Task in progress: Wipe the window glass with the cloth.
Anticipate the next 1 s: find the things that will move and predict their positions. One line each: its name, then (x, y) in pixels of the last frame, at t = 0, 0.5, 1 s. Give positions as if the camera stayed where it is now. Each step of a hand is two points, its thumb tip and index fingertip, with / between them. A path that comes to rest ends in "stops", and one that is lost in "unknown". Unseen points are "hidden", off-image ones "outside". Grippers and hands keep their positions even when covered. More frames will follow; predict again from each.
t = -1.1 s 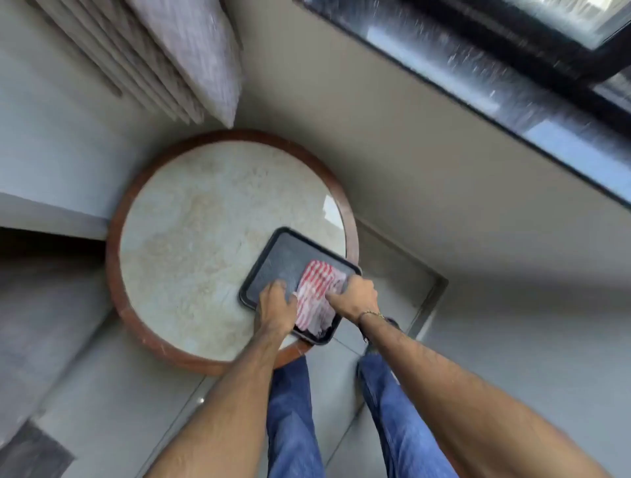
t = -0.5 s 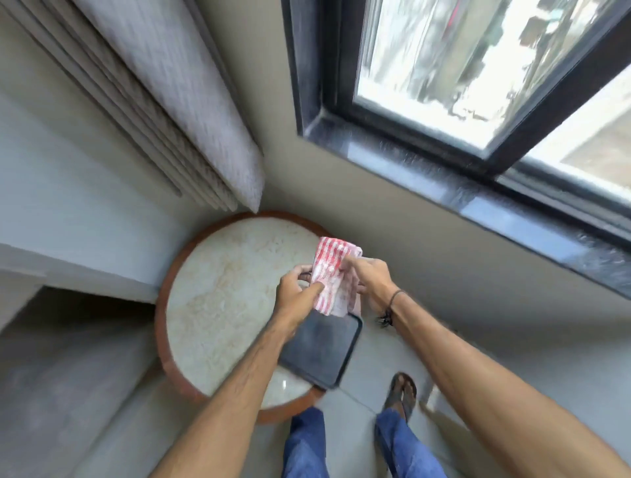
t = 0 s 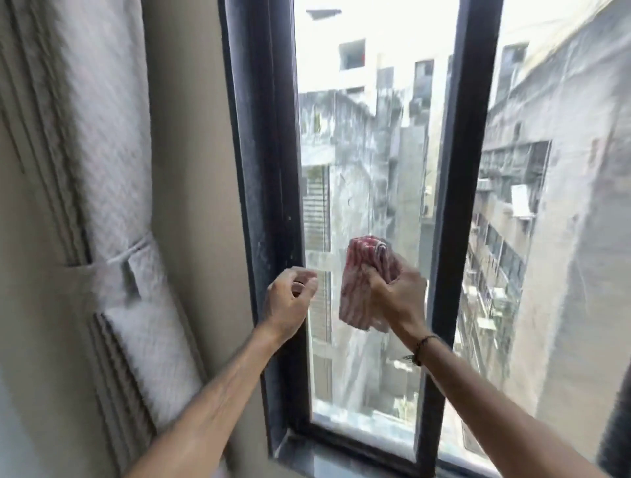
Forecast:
red and white striped cloth: (365, 282) (358, 168) (332, 191)
left hand: (314, 274)/(316, 271) (302, 173)/(287, 136) (303, 171)/(285, 134)
right hand: (368, 258)/(370, 258) (375, 185)/(365, 156) (356, 207)/(338, 187)

